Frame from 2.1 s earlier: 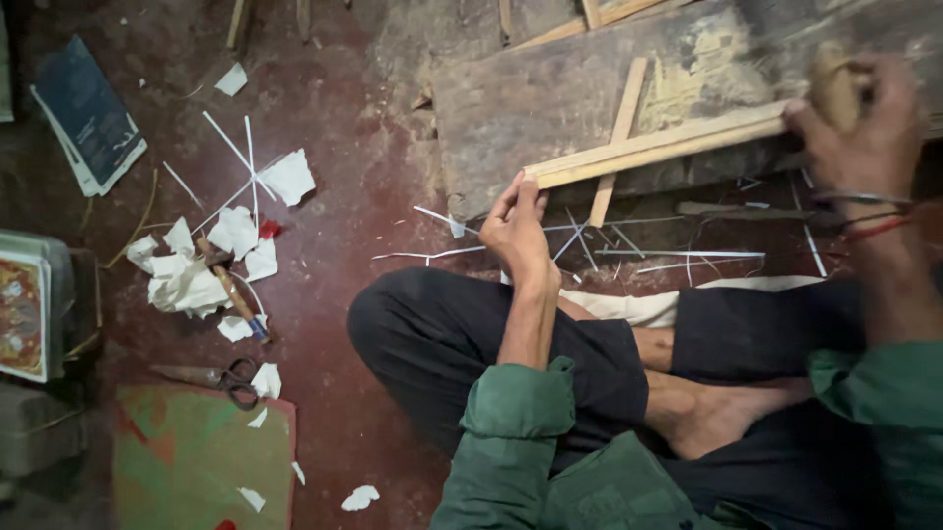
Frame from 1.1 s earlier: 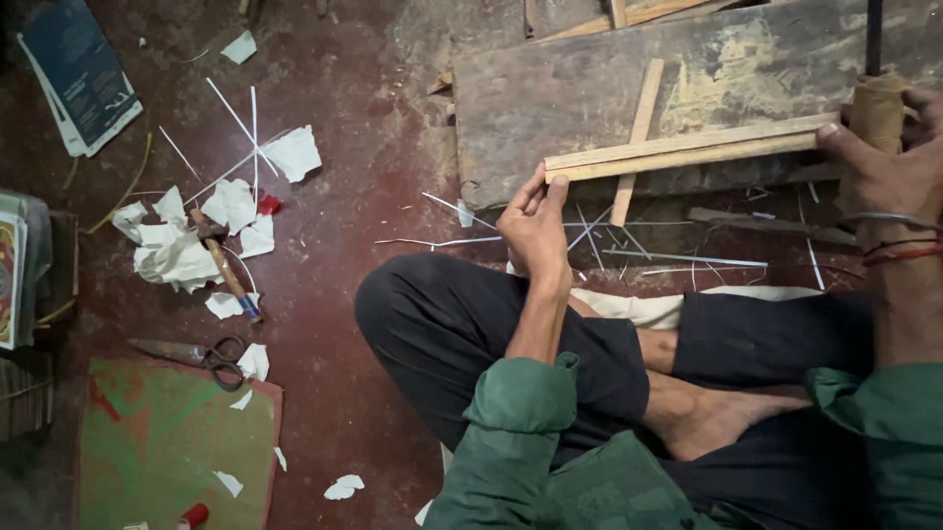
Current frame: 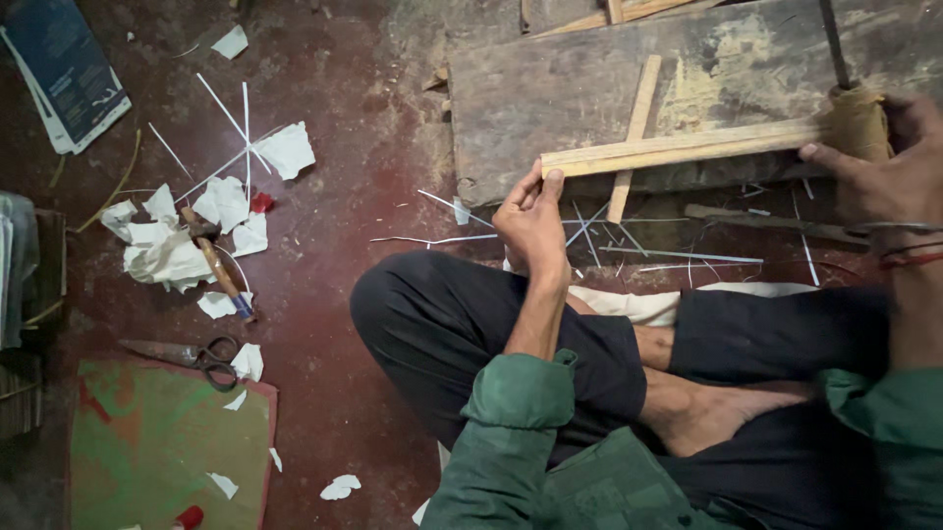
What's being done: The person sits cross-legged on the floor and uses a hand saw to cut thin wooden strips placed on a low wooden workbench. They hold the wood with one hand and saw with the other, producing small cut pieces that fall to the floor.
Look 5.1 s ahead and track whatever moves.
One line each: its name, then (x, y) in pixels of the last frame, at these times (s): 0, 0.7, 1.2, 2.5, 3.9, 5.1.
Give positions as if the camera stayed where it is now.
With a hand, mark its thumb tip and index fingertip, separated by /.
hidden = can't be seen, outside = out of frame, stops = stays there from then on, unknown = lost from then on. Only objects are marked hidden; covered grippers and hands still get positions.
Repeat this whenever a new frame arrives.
hand saw with wooden handle: (844, 82) (840, 86) (837, 89) (549, 122) (537, 120) (735, 111)
long yellowish wooden strip: (695, 153) (696, 155) (699, 157) (713, 154) (710, 156) (728, 158)
left hand: (556, 173)/(539, 160) (558, 172)/(539, 158) (552, 167)/(539, 157) (555, 168)/(548, 160) (569, 178)/(545, 145) (562, 164)/(571, 132)
right hand: (808, 149)/(865, 112) (805, 155)/(859, 119) (806, 158)/(865, 123) (610, 172)/(619, 128) (604, 172)/(616, 128) (809, 172)/(825, 129)

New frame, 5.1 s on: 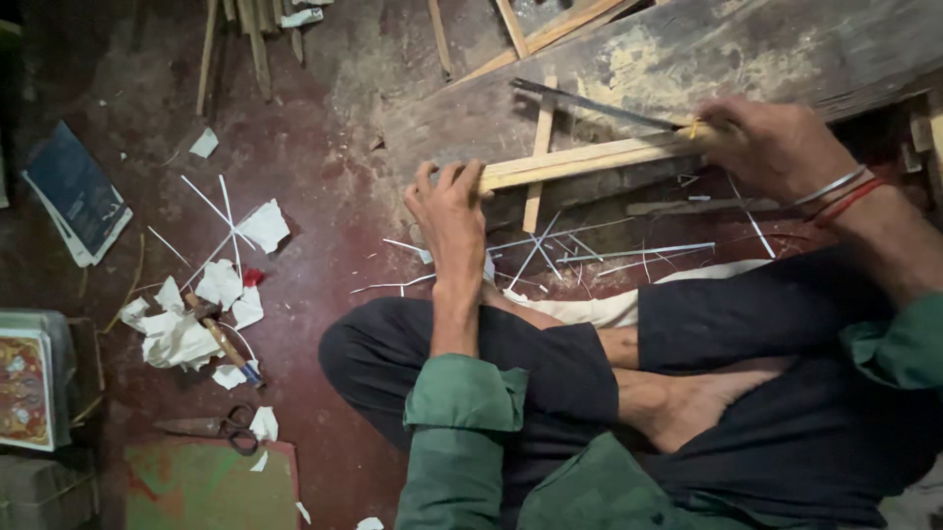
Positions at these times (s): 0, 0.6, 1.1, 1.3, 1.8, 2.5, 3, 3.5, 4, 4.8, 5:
hand saw with wooden handle: (626, 115) (604, 138) (537, 146) (538, 139) (570, 121) (582, 109) (580, 106) (655, 122) (649, 124) stops
long yellowish wooden strip: (619, 159) (561, 176) (505, 193) (498, 195) (522, 181) (527, 170) (528, 173) (532, 180) stops
pale wooden strip: (592, 152) (543, 165) (493, 184) (487, 186) (509, 172) (517, 161) (515, 165) stops
short flat wooden slat: (541, 147) (528, 148) (581, 135) (554, 125) stops
left hand: (481, 192)/(480, 164) (543, 220)/(524, 223) (591, 204)/(560, 191) (577, 184)/(539, 146) (595, 166)/(574, 130) (600, 155)/(594, 121) (596, 162)/(578, 132) (595, 170)/(578, 135) stops
right hand: (704, 155)/(707, 115) (674, 158)/(676, 131) (614, 162)/(615, 95) (606, 160)/(609, 91) (640, 149)/(649, 77) (653, 139)/(665, 64) (646, 137)/(650, 75) (677, 197)/(684, 168) (674, 192)/(675, 175) (670, 188)/(674, 160) (667, 188)/(671, 160)

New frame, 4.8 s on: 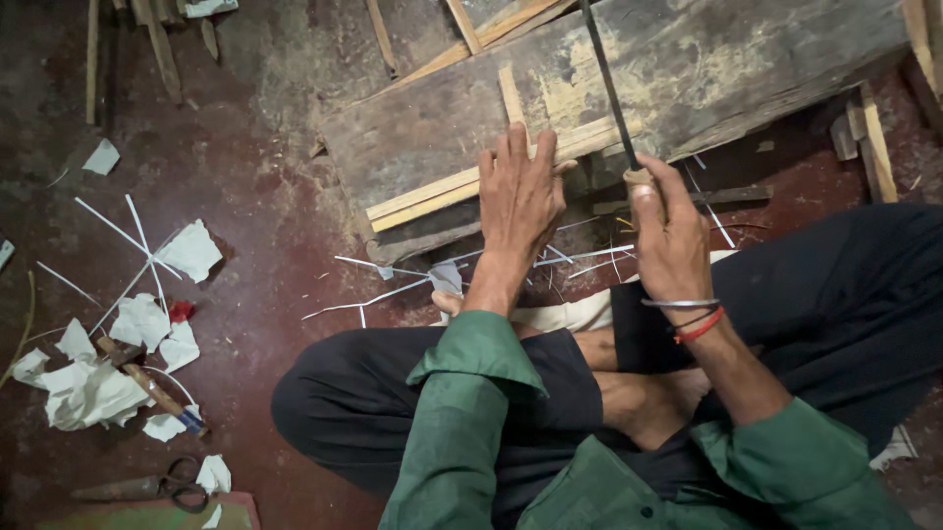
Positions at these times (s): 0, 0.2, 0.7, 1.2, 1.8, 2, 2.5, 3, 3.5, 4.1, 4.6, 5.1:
hand saw with wooden handle: (622, 125) (619, 126) (617, 127) (624, 122) (616, 120) (613, 116) (614, 134) (722, 210) (739, 160) (678, 82) (613, 106) (668, 120)
pale wooden strip: (483, 172) (483, 172) (483, 171) (484, 171) (484, 171) (482, 169) (487, 170) (482, 165) (442, 148) (391, 155) stops
short flat wooden slat: (517, 122) (517, 122) (517, 122) (517, 122) (517, 122) (517, 122) (517, 122) (517, 122) (517, 122) (517, 122) (563, 115) (559, 117)
left hand: (559, 166)/(546, 137) (564, 164)/(547, 138) (563, 164)/(547, 134) (563, 165)/(547, 135) (567, 163)/(549, 136) (561, 164)/(548, 132) (552, 163)/(545, 128) (566, 159)/(544, 132) (501, 122)/(490, 104) (543, 167)/(536, 144) (534, 177)/(526, 157) (560, 163)/(542, 141)
right hand: (642, 187)/(642, 157) (638, 186)/(638, 157) (635, 184)/(639, 157) (630, 183)/(640, 159) (621, 182)/(633, 156) (618, 181)/(630, 158) (625, 206)/(632, 199) (719, 312)/(723, 287) (710, 238)/(715, 223) (602, 159)/(658, 121) (575, 183)/(612, 160) (638, 192)/(658, 167)

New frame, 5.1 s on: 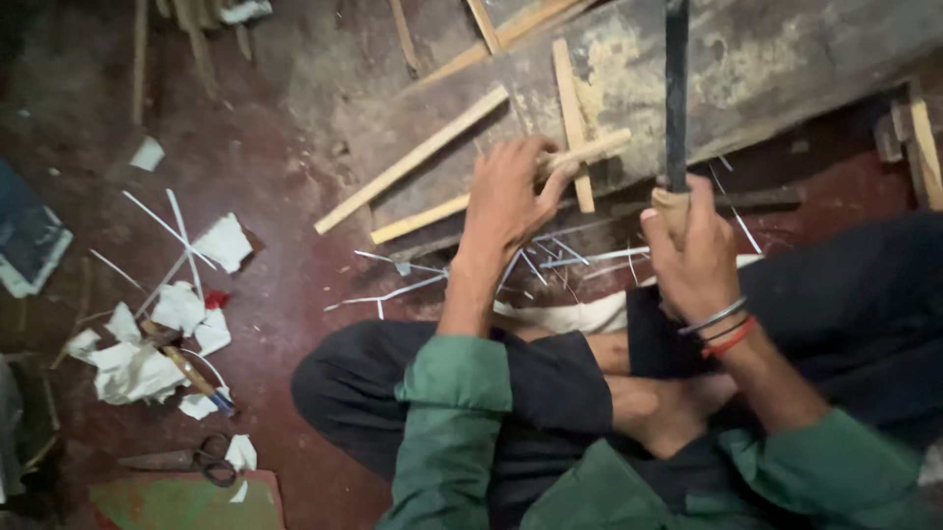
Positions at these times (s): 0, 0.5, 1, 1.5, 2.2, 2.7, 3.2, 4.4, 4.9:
hand saw with wooden handle: (676, 132) (614, 122) (602, 119) (609, 128) (598, 117) (621, 142) (621, 176) (602, 116) (614, 152)
left hand: (566, 175)/(549, 153) (575, 159)/(553, 144) (581, 149)/(557, 153) (587, 154)/(555, 161) (590, 157)/(557, 158) (591, 149)/(550, 155) (593, 153)/(555, 159) (588, 161)/(555, 162) (582, 153)/(551, 153)
right hand: (644, 205)/(666, 180) (623, 188)/(642, 171) (616, 188)/(630, 173) (621, 193)/(636, 172) (608, 174)/(622, 165) (620, 200)/(640, 201) (649, 216)/(636, 203) (625, 169)/(623, 180) (636, 194)/(633, 196)

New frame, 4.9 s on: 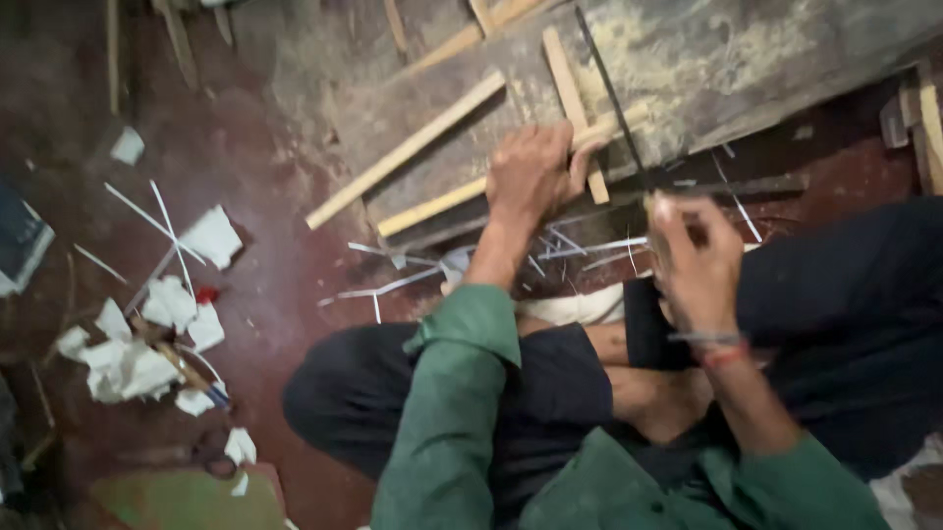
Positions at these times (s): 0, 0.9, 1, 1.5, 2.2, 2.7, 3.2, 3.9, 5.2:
hand saw with wooden handle: (628, 135) (626, 146) (614, 115) (622, 157) (601, 114) (626, 141) (628, 165) (618, 134) (606, 129)
long yellowish wooden strip: (513, 174) (506, 167) (505, 172) (504, 182) (497, 177) (508, 173) (506, 188) (502, 169) (493, 168)
left hand: (591, 137)/(559, 136) (591, 135)/(556, 132) (589, 138)/(559, 133) (587, 140)/(554, 133) (585, 147)/(555, 144) (586, 143)/(555, 135) (591, 154)/(560, 147) (584, 149)/(554, 144) (591, 161)/(563, 155)

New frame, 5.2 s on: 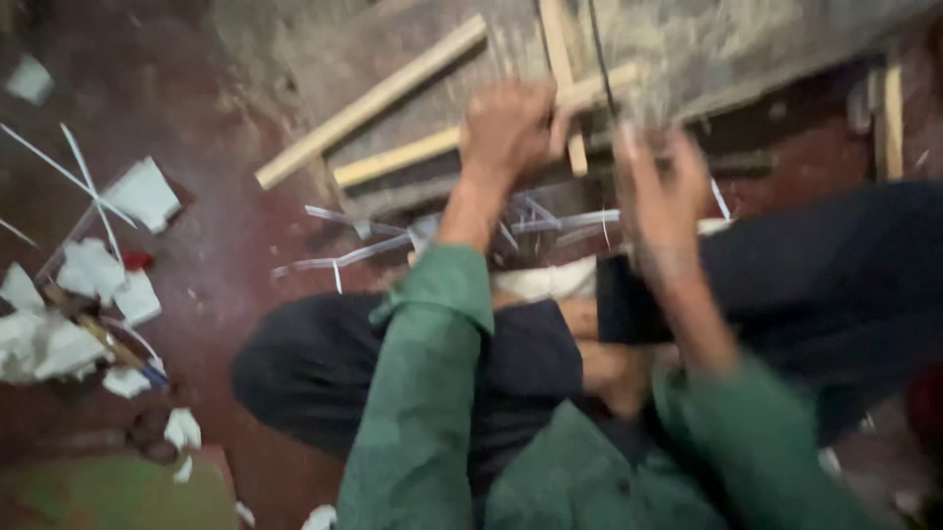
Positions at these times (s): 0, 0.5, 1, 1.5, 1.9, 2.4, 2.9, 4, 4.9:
hand saw with wooden handle: (609, 91) (593, 77) (624, 97) (606, 85) (616, 115) (593, 43) (617, 106) (594, 71) (651, 152)
long yellowish wooden strip: (485, 128) (487, 147) (497, 124) (482, 122) (496, 139) (477, 107) (492, 128) (451, 118) (410, 149)
left hand: (587, 126)/(558, 118) (576, 117)/(545, 112) (578, 97)/(544, 91) (579, 108)/(548, 100) (572, 106)/(544, 96) (574, 112)/(544, 111) (579, 102)/(537, 100) (569, 78)/(523, 85) (502, 101)/(472, 69)
right hand: (639, 158)/(639, 165) (621, 146)/(625, 161) (638, 139)/(638, 151) (629, 134)/(631, 143) (627, 143)/(627, 160) (622, 139)/(625, 153) (630, 150)/(628, 166) (633, 151)/(633, 168) (670, 206)/(664, 206)

